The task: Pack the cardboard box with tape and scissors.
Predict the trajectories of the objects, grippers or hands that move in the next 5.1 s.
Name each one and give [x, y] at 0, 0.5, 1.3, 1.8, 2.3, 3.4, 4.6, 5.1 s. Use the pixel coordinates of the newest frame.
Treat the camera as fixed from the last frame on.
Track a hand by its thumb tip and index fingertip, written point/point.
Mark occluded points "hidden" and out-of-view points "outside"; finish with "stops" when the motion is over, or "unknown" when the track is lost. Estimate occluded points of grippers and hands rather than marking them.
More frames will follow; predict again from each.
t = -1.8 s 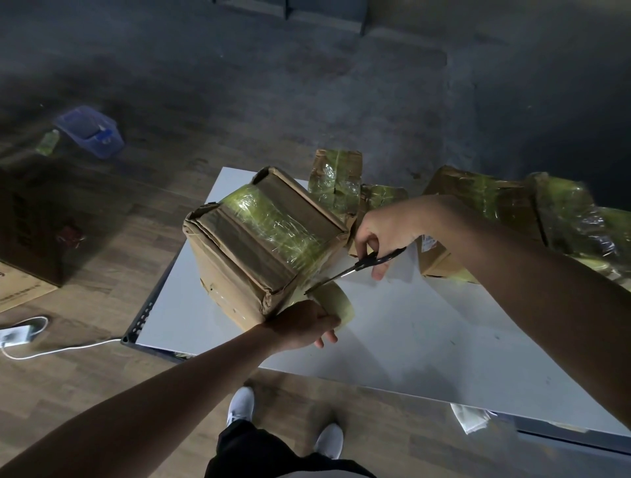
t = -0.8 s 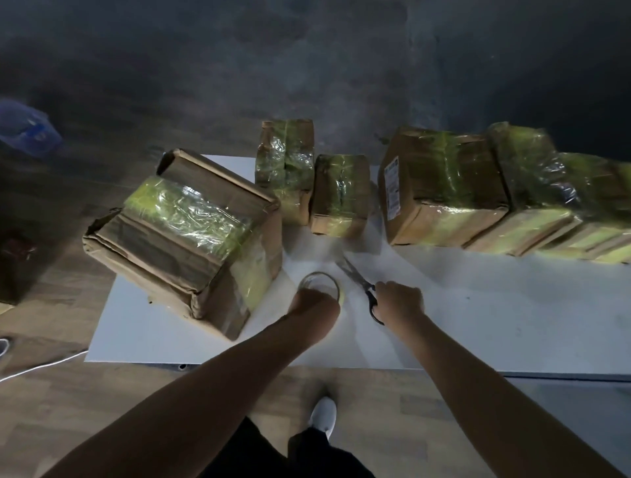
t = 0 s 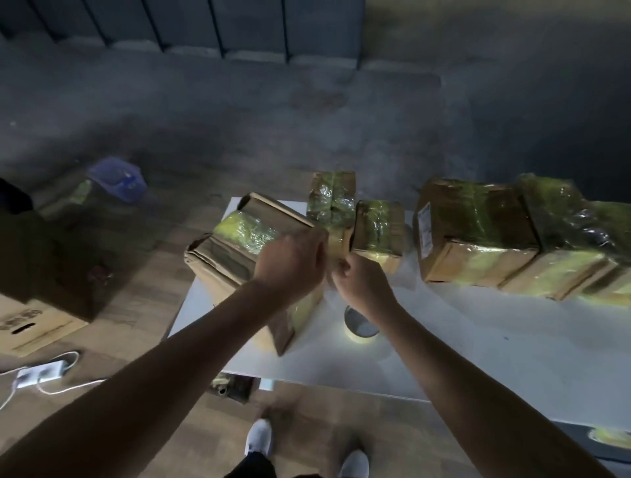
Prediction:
large taped cardboard box: [251, 268] [245, 272] [250, 268] [243, 251] [250, 268] [264, 271] [262, 273] [278, 270]
left hand: [324, 243]/[319, 247] [279, 239]/[272, 240] [253, 221]/[248, 216] [234, 201]/[232, 215] [291, 284]/[299, 258] [229, 246]/[222, 234] [207, 236]/[235, 261] [221, 250]/[232, 274]
right hand: [338, 266]/[348, 281] [293, 240]/[289, 270] [279, 229]/[298, 251] [283, 230]/[297, 255] [297, 243]/[306, 260] [298, 260]/[330, 261] [293, 257]/[308, 275] [312, 260]/[321, 282]

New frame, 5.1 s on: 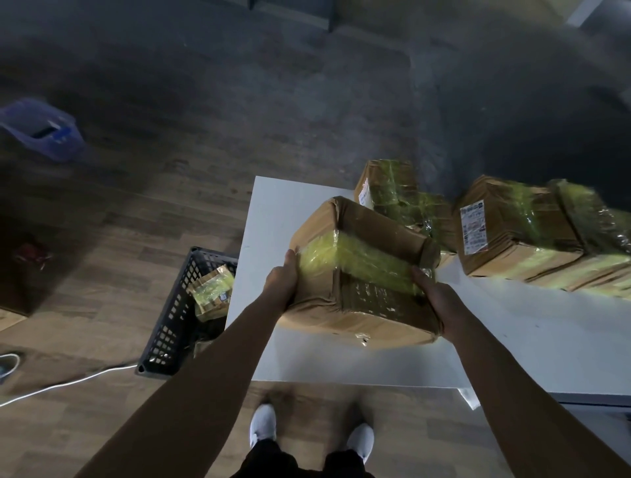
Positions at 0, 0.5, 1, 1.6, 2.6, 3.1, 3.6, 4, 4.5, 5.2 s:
large taped cardboard box: [360, 274] [350, 272] [339, 269] [330, 264] [324, 197] [323, 193] [320, 199] stops
small oblong taped cardboard box: [387, 189] [387, 189] [387, 189] [387, 189] [387, 189] [389, 198] [386, 208] [396, 243] [386, 282] [389, 288]
left hand: [289, 249]/[288, 274] [331, 246]/[296, 252] [317, 230]/[296, 221] [336, 251]/[338, 225] [297, 180]/[286, 171] [340, 237]/[354, 188] [374, 220]/[369, 200] [395, 250]/[392, 239] [388, 286]/[362, 266] [388, 286]/[376, 255]
right hand: [408, 266]/[403, 286] [383, 257]/[394, 271] [376, 272]/[391, 303] [350, 264]/[344, 255] [368, 199]/[364, 193] [399, 202]/[395, 193] [399, 213]/[411, 209] [412, 260]/[414, 252] [394, 272]/[412, 291] [392, 287]/[415, 238]

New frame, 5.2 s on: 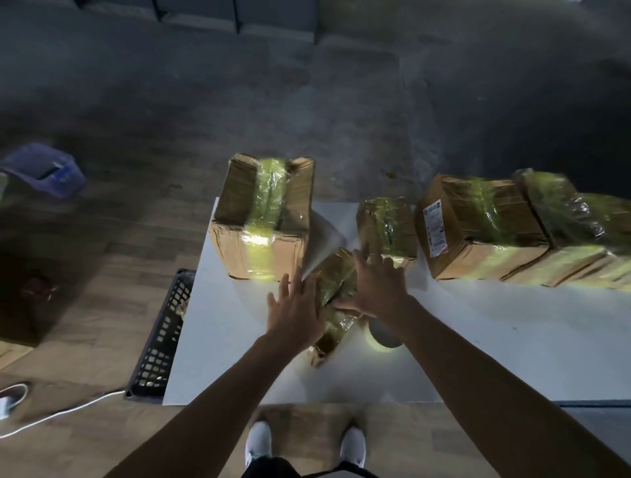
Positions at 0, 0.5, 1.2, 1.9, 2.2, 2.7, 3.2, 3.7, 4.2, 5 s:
small oblong taped cardboard box: [332, 303] [327, 310] [324, 309] [316, 313] [327, 319] stops
roll of clear yellowish tape: [384, 333] [384, 333] [384, 333] [387, 348] [401, 295] [357, 276] [334, 281] [327, 282] [326, 287] [312, 295]
left hand: [325, 301]/[314, 269] [319, 325]/[283, 265] [326, 315]/[324, 303] [387, 316]/[391, 310] [366, 290]/[372, 292] [338, 279]/[341, 283] [326, 281]/[326, 275] [309, 276]/[303, 290] [268, 282]/[264, 291] [263, 310]/[256, 321]
right hand: [332, 301]/[357, 248] [334, 303]/[354, 266] [352, 296]/[349, 270] [410, 347]/[421, 333] [425, 300]/[434, 292] [381, 290]/[383, 269] [348, 295]/[349, 279] [338, 297]/[331, 268] [315, 302]/[310, 279] [294, 312]/[281, 278]

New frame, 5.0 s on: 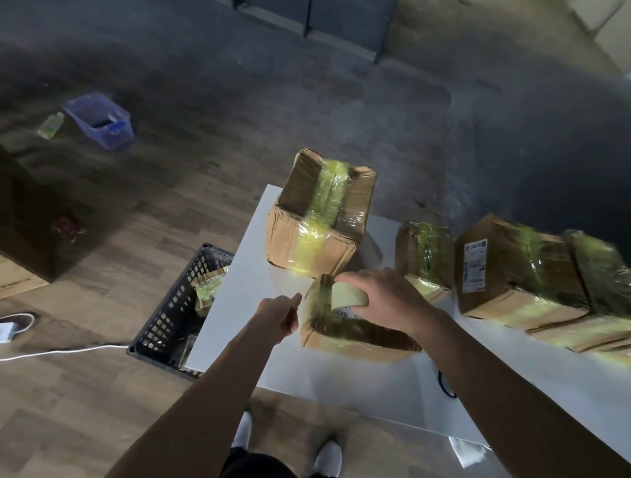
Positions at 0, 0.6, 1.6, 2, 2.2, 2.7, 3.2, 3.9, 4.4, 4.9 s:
roll of clear yellowish tape: [349, 299] [351, 300] [385, 306] [405, 306] [408, 306] [404, 308] [420, 310] [457, 324] [457, 335] [442, 333]
left hand: [302, 301]/[294, 309] [309, 295]/[304, 302] [324, 289]/[313, 288] [326, 289]/[313, 282] [327, 288]/[316, 281] [357, 296]/[329, 266] [352, 297]/[328, 262] [378, 348]/[377, 299] [401, 355]/[403, 302] [400, 355]/[431, 310]
right hand: [340, 309]/[334, 274] [345, 313]/[338, 276] [377, 313]/[367, 282] [395, 307]/[377, 277] [399, 305]/[381, 277] [393, 314]/[377, 280] [408, 313]/[395, 288] [441, 328]/[424, 306] [446, 341]/[428, 314] [428, 345]/[422, 321]

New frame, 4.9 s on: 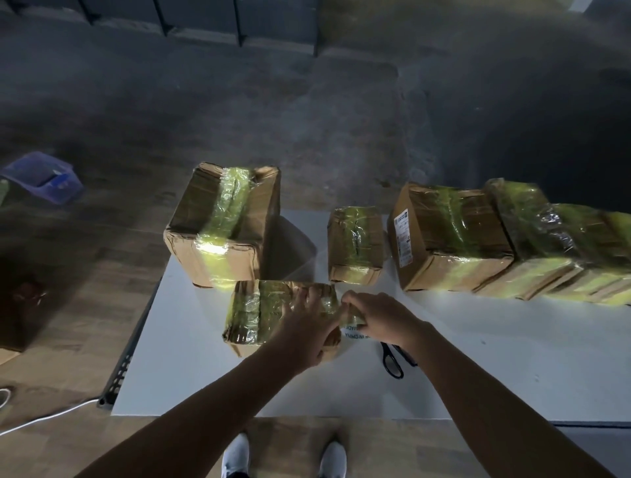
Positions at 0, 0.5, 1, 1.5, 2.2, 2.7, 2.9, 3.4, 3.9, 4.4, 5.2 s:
small oblong taped cardboard box: [282, 319] [297, 311] [263, 310] [259, 314] [230, 318] [220, 316] [224, 318] [266, 322] [274, 324] stops
roll of clear yellowish tape: [355, 319] [343, 272] [314, 276] [298, 279] [298, 306] [302, 302] [298, 309] [265, 298] [275, 298] [316, 299] [351, 319]
left hand: [325, 350]/[345, 297] [314, 327]/[311, 273] [257, 333]/[242, 284] [257, 356]/[253, 281] [266, 336]/[275, 273] [255, 336]/[269, 281] [256, 342]/[270, 286] [235, 348]/[230, 299] [259, 360]/[248, 296] [264, 361]/[253, 294] [292, 360]/[296, 299]
right hand: [358, 332]/[345, 309] [347, 272]/[347, 249] [325, 275]/[305, 247] [311, 280]/[289, 251] [300, 307]/[282, 289] [308, 300]/[291, 275] [306, 310]/[290, 280] [274, 303]/[251, 279] [286, 302]/[259, 278] [329, 303]/[301, 277] [353, 321]/[337, 306]

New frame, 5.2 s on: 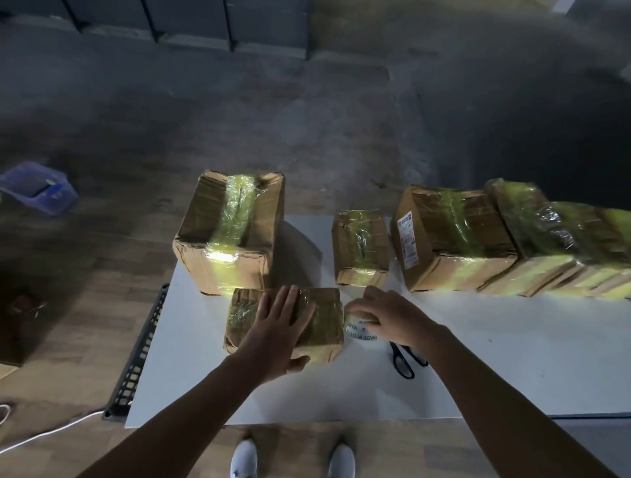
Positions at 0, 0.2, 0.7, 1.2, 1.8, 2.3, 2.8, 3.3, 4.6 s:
small oblong taped cardboard box: [285, 325] [283, 324] [282, 326] [300, 315] [285, 318] [285, 314] [291, 316] [289, 314] [258, 346]
roll of clear yellowish tape: [362, 321] [359, 320] [354, 298] [335, 274] [328, 280] [345, 274] [351, 302] [334, 285] [329, 320]
left hand: [305, 364]/[307, 303] [325, 352]/[334, 288] [321, 337]/[326, 275] [304, 331]/[282, 269] [276, 335]/[266, 276] [303, 328]/[287, 264] [312, 328]/[316, 263] [316, 320]/[312, 267] [293, 309]/[295, 281]
right hand: [363, 324]/[347, 309] [358, 324]/[346, 309] [365, 298]/[346, 272] [353, 279]/[332, 252] [336, 276]/[309, 259] [357, 273]/[330, 253] [352, 303]/[333, 286] [340, 287]/[325, 259] [338, 309]/[329, 294]

